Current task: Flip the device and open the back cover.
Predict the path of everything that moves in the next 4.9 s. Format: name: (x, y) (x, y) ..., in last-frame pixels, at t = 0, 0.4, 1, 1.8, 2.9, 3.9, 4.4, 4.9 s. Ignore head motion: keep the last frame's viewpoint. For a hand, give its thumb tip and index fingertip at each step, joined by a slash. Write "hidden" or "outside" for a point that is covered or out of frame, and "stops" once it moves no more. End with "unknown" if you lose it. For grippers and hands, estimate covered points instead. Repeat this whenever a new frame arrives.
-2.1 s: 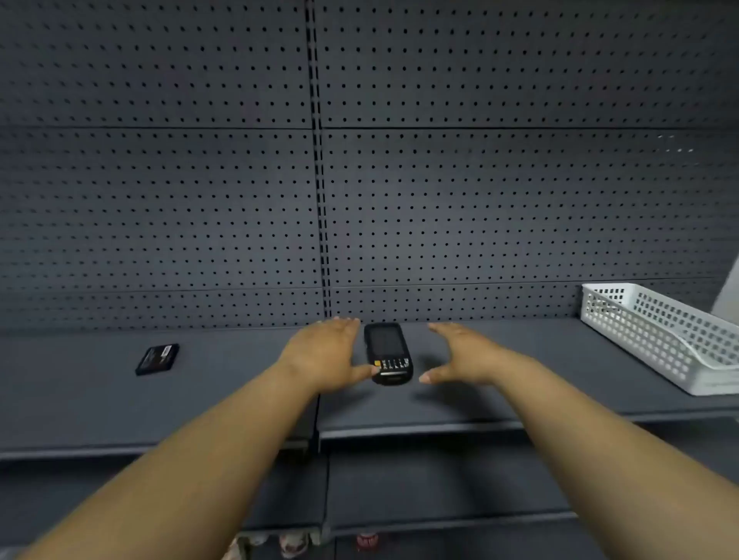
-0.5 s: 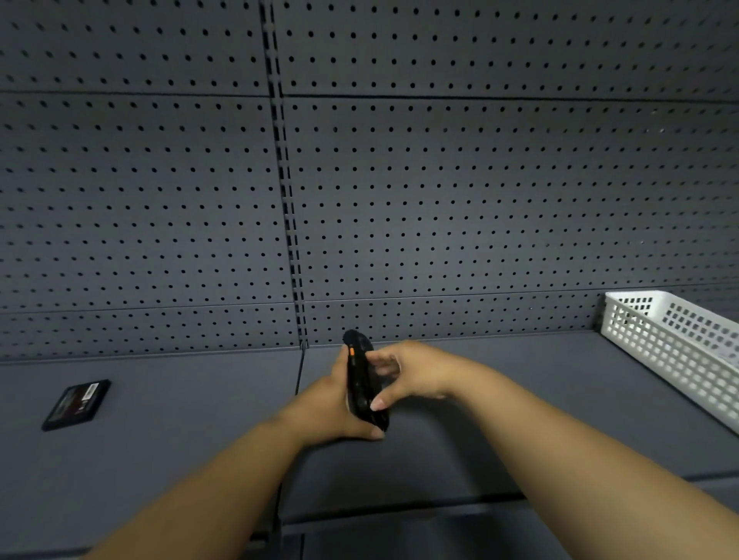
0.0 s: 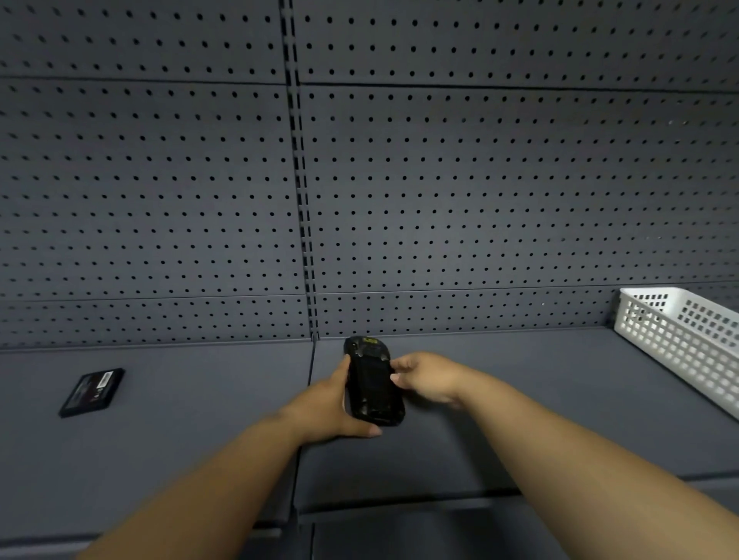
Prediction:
black back cover: (374, 386) (377, 388) (375, 386) (374, 383) (378, 382) (377, 385) (374, 384) (401, 359)
left hand: (385, 438)/(364, 350) (387, 437)/(373, 362) (385, 426)/(367, 359) (384, 428)/(368, 362) (349, 353)/(346, 355) (370, 410)/(359, 347) (374, 427)/(357, 347) (374, 425)/(361, 351)
right hand: (390, 378)/(388, 366) (397, 376)/(393, 368) (398, 353)/(402, 358) (389, 346)/(402, 352) (381, 421)/(388, 372) (378, 372)/(377, 349) (375, 356)/(376, 355) (408, 333)/(401, 327)

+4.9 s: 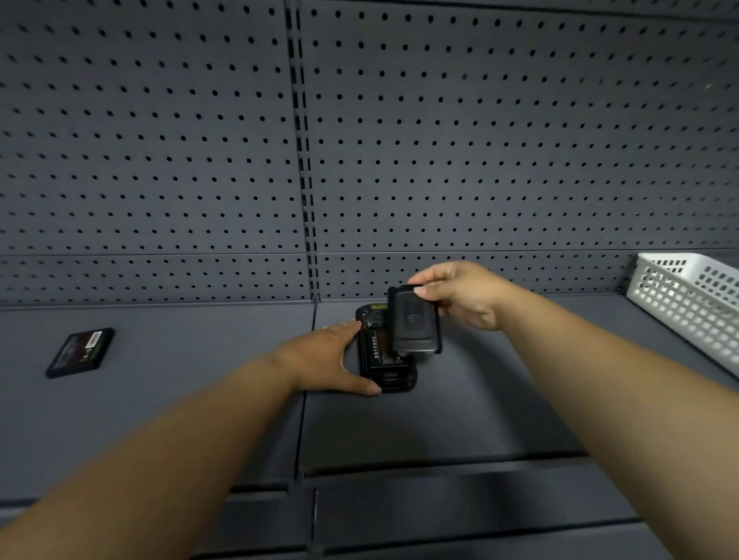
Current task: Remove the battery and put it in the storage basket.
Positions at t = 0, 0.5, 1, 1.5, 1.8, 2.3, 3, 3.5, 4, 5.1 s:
black back cover: (415, 321) (477, 358) stops
black labeled battery: (382, 349) (382, 349) (382, 349) (384, 347) (383, 344) (381, 340) (385, 333) (462, 296) (576, 290) (660, 313)
left hand: (379, 389)/(365, 314) (382, 385)/(364, 319) (382, 388)/(371, 326) (383, 388)/(372, 332) (382, 388)/(371, 331) (383, 386)/(373, 331) (379, 379)/(367, 327) (407, 307)/(387, 300) (525, 311)/(495, 314) (603, 338)/(564, 331)
right hand: (416, 295)/(410, 289) (475, 337)/(465, 334) (405, 341)/(409, 319) (390, 362)/(394, 335) (392, 350)/(398, 338) (386, 330)/(383, 318) (375, 319)/(401, 299) (457, 288)/(480, 301) (578, 283)/(596, 295) (683, 313)/(689, 289)

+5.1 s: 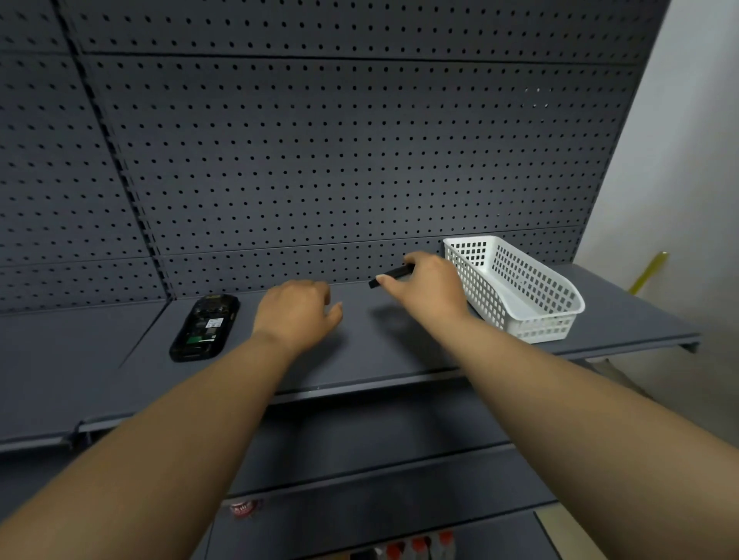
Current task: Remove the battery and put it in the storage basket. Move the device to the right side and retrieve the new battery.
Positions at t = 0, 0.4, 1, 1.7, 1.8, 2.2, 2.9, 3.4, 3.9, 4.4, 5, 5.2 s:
black labeled battery: (391, 275) (463, 244) (508, 281) (494, 305) (499, 305) (498, 305) (498, 305) (498, 305) (498, 305) (498, 305) hidden hidden
left hand: (340, 296)/(323, 295) (378, 286)/(359, 287) (445, 285)/(422, 288) (436, 290)/(414, 294) (435, 288)/(412, 293) (422, 286)/(400, 276) (288, 295)/(275, 277) (231, 314)/(224, 299) (227, 310)/(217, 295) (179, 318)/(171, 299) (51, 312)/(56, 290) (31, 319)/(38, 296)
right hand: (380, 269)/(404, 254) (457, 237)/(473, 241) (518, 277)/(529, 280) (500, 297)/(517, 293) (503, 296)/(515, 289) (485, 260)/(484, 252) (346, 285)/(347, 258) (289, 305)/(297, 276) (289, 306)/(296, 274) (256, 306)/(259, 273) (139, 308)/(156, 276) (123, 316)/(139, 283)

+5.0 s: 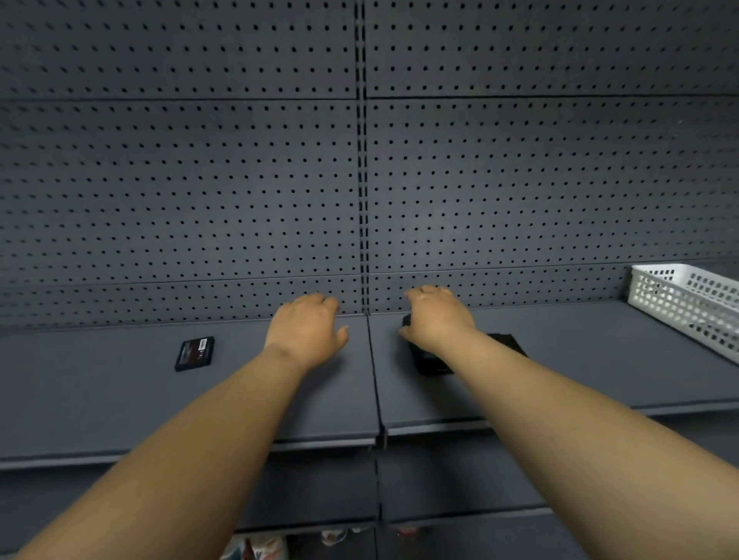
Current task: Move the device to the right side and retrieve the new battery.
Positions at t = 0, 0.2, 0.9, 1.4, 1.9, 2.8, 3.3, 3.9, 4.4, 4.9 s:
black labeled battery: (195, 353) (195, 353) (195, 353) (195, 353) (195, 353) (189, 351) (205, 331) (317, 313) (370, 324) (369, 321)
left hand: (346, 322)/(334, 303) (329, 328)/(318, 307) (321, 336)/(308, 313) (251, 341)/(242, 318) (137, 341)/(138, 321) (108, 357)/(115, 338) (130, 347)/(137, 329) (261, 341)/(259, 320) (322, 355)/(312, 333) (318, 348)/(309, 326)
right hand: (410, 323)/(410, 293) (396, 329)/(395, 299) (386, 331)/(385, 299) (328, 329)/(330, 297) (210, 340)/(226, 313) (169, 366)/(203, 354) (192, 342)/(213, 342) (311, 325)/(329, 325) (369, 336)/(384, 331) (365, 333)/(381, 329)

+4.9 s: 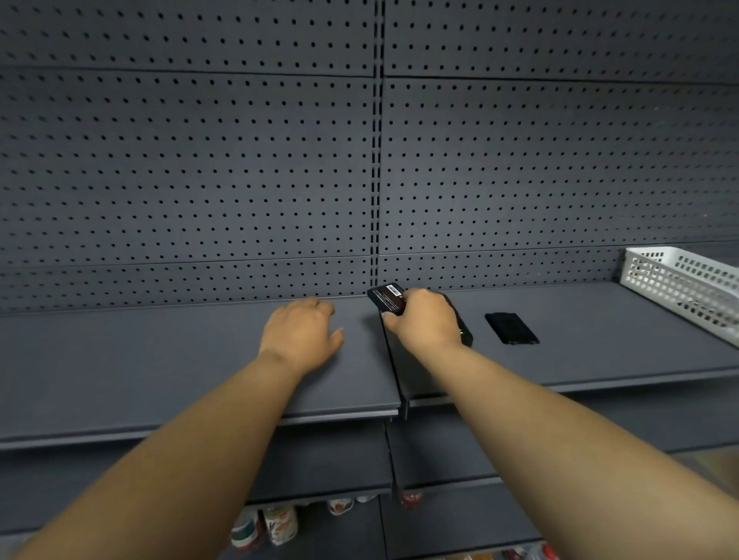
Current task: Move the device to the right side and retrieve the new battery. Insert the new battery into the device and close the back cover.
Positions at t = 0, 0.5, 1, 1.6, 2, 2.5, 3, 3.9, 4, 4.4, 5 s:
black handheld scanner: (461, 327) (461, 327) (461, 327) (461, 327) (461, 327) (461, 327) (461, 327) (461, 327) (461, 327) (461, 327) (443, 321)
black labeled battery: (388, 299) (432, 293) (499, 290) (492, 288) (479, 290) (455, 298) (450, 316) stops
left hand: (341, 325)/(329, 305) (385, 315)/(370, 295) (467, 291)/(447, 308) (483, 286)/(485, 290) (471, 292)/(478, 284) (446, 298)/(438, 292) (436, 315)/(439, 319) (436, 311)/(440, 318) (437, 311)/(442, 317) (441, 309)/(435, 317) (441, 325)/(431, 317)
right hand: (386, 311)/(400, 307) (433, 305)/(444, 303) (501, 302)/(505, 296) (490, 308)/(490, 282) (482, 297)/(478, 290) (464, 295)/(468, 287) (453, 312)/(464, 313) (448, 317)/(449, 310) (448, 319)/(450, 313) (450, 320)/(451, 309) (449, 329)/(451, 318)

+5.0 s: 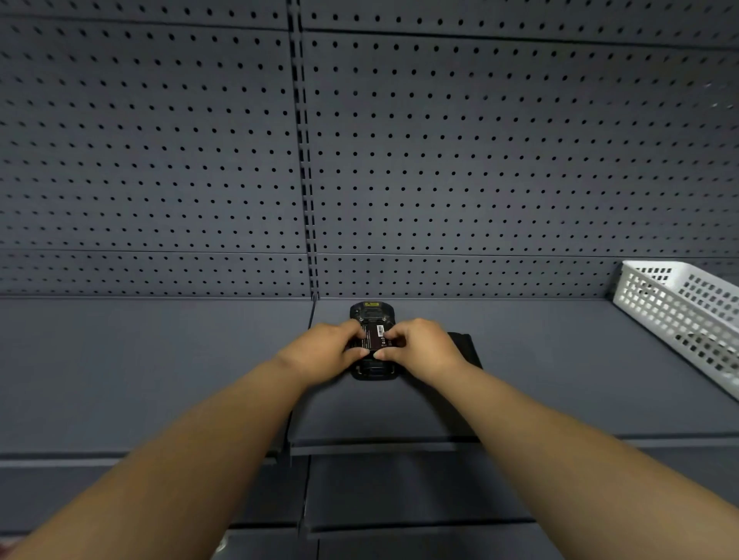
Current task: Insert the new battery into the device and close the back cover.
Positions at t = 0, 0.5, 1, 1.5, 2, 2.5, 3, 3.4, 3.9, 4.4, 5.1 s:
black back cover: (465, 349) (465, 349) (465, 349) (458, 356) (457, 355) (391, 322) (372, 331) (370, 337) stops
left hand: (365, 347)/(361, 334) (365, 351)/(362, 343) (368, 342)/(355, 356) (373, 339)/(361, 349) (372, 344)/(362, 345) (364, 343)/(359, 310) (364, 373)/(373, 315) (364, 372)/(379, 324) (363, 376)/(379, 335) (364, 376)/(380, 336) (363, 374)/(366, 312)
right hand: (375, 352)/(384, 337) (376, 355)/(388, 349) (379, 347)/(387, 356) (440, 364)/(457, 339) (441, 361)/(459, 343) (401, 301)/(400, 293) (383, 311)/(380, 304) (382, 321)/(379, 312) (381, 327)/(384, 310) (381, 325)/(386, 311) (384, 326)/(390, 316)

